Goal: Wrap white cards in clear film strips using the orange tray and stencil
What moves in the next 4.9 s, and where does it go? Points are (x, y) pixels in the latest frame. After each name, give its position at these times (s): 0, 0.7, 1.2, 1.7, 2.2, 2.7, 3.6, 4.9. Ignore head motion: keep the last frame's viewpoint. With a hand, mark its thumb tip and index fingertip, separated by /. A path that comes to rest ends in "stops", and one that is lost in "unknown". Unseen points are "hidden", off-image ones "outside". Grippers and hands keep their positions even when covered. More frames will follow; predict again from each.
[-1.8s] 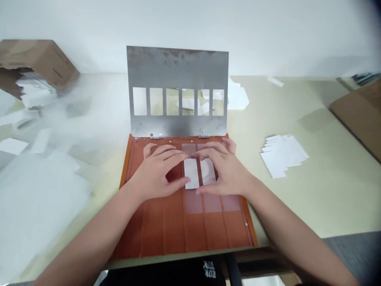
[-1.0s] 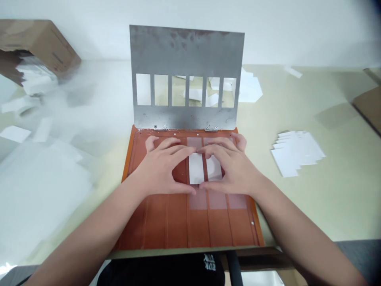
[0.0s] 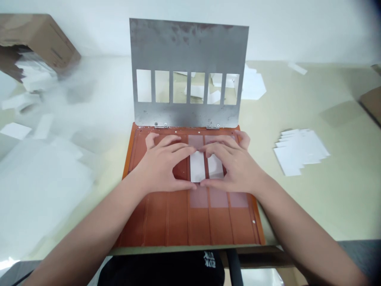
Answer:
clear film strip: (198, 176) (198, 176) (198, 176) (198, 176) (199, 176) (197, 162) stops
left hand: (196, 189)/(194, 154) (193, 180)/(196, 154) (193, 179)/(196, 155) (192, 178)/(195, 158) (192, 177)/(194, 164) (192, 188)/(194, 165) (195, 178)/(194, 165) (194, 177)/(195, 164)
right hand: (200, 181)/(205, 158) (200, 182)/(207, 160) (200, 181)/(207, 161) (200, 182)/(207, 161) (200, 205)/(204, 171) (202, 176)/(209, 177) (201, 161)/(203, 163) (202, 160)/(202, 163)

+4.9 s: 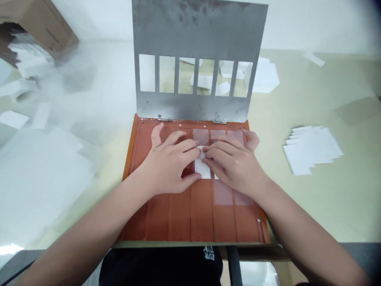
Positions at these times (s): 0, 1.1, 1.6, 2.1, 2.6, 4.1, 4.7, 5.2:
left hand: (198, 172)/(199, 159) (198, 172)/(198, 160) (200, 173)/(194, 144) (199, 171)/(196, 142) (200, 168)/(198, 150) (198, 164)/(198, 156) stops
right hand: (207, 155)/(207, 159) (206, 155)/(202, 135) (207, 156)/(202, 143) (207, 157)/(205, 152) (207, 156)/(206, 157) (216, 160)/(203, 163) stops

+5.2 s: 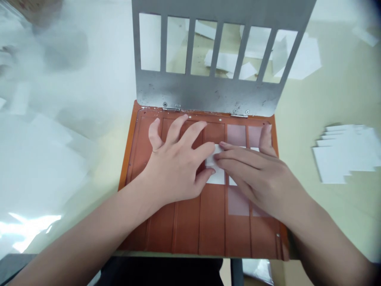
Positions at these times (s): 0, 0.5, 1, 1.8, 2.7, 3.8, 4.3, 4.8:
white card: (215, 164) (215, 163) (215, 163) (216, 164) (216, 164) (216, 164) (216, 172) (214, 167)
clear film strip: (215, 164) (215, 163) (215, 163) (216, 164) (216, 164) (216, 164) (216, 172) (214, 167)
left hand: (209, 167)/(208, 156) (208, 166)/(208, 155) (209, 165)/(208, 153) (209, 166)/(208, 153) (210, 165)/(209, 154) (208, 164)/(208, 165) (206, 168)/(208, 167) (217, 186)/(206, 167)
right hand: (233, 166)/(215, 168) (233, 167)/(217, 168) (235, 166)/(217, 168) (235, 166)/(219, 169) (235, 166)/(217, 168) (235, 166)/(216, 169) (231, 175)/(222, 177) (229, 163)/(224, 158)

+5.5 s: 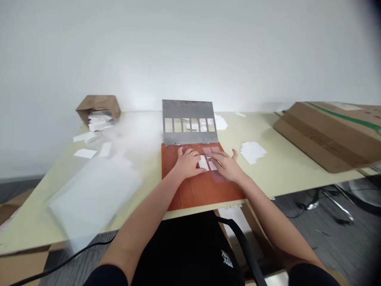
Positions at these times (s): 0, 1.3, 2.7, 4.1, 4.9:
white card: (203, 163) (210, 156) (255, 151) (254, 148) (254, 148)
clear film strip: (203, 163) (209, 156) (254, 152) hidden hidden
clear film strip: (215, 173) (215, 173) (215, 173) (216, 162) (215, 163)
left hand: (206, 170)/(201, 164) (207, 161)/(204, 146) (204, 157)/(202, 148) (201, 153)/(210, 153) (203, 155)/(208, 156)
right hand: (213, 159)/(206, 158) (209, 161)/(213, 155) (252, 156)/(250, 155) (221, 172)/(222, 155) (218, 166)/(221, 157)

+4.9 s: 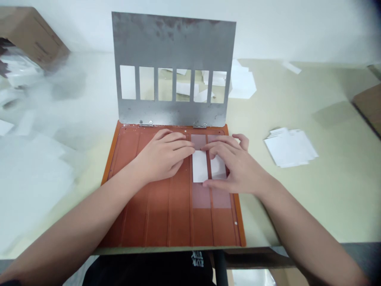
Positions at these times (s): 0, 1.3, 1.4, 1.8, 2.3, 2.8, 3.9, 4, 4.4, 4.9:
clear film strip: (200, 172) (200, 171) (200, 172) (200, 171) (200, 171) (200, 172) (200, 171) (200, 171) (200, 168) (200, 162)
left hand: (181, 153)/(193, 154) (180, 153)/(194, 153) (179, 153)/(193, 152) (180, 152)/(194, 151) (181, 152)/(194, 152) (182, 154)/(193, 157) (195, 167)/(193, 160) (196, 168)/(192, 161) (184, 160)/(192, 162) (195, 178)/(191, 163)
right hand: (203, 179)/(214, 163) (204, 177)/(212, 165) (203, 178)/(213, 166) (204, 178)/(212, 165) (204, 177)/(213, 165) (205, 182)/(209, 153) (203, 190)/(204, 158) (204, 207)/(201, 159) (205, 183)/(209, 177) (206, 169)/(211, 172)

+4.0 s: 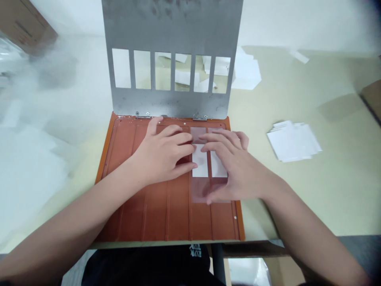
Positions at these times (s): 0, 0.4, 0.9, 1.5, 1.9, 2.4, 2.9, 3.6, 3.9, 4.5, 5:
clear film strip: (200, 165) (200, 162) (200, 156) stops
left hand: (195, 162)/(191, 155) (183, 154)/(191, 156) (194, 173)/(191, 157) (197, 167)/(191, 154) (197, 166)/(190, 155) (197, 167)/(190, 156) (195, 167)/(191, 155) (212, 209)/(207, 176) (220, 223)/(208, 176) stops
right hand: (203, 202)/(201, 153) (204, 178)/(209, 172) (205, 163)/(211, 166) (205, 160)/(208, 162) (205, 156)/(208, 161) (205, 154)/(209, 160) (205, 155)/(212, 162) (205, 156)/(209, 161) (206, 154)/(207, 159) (206, 155)/(202, 156) (206, 155)/(202, 155)

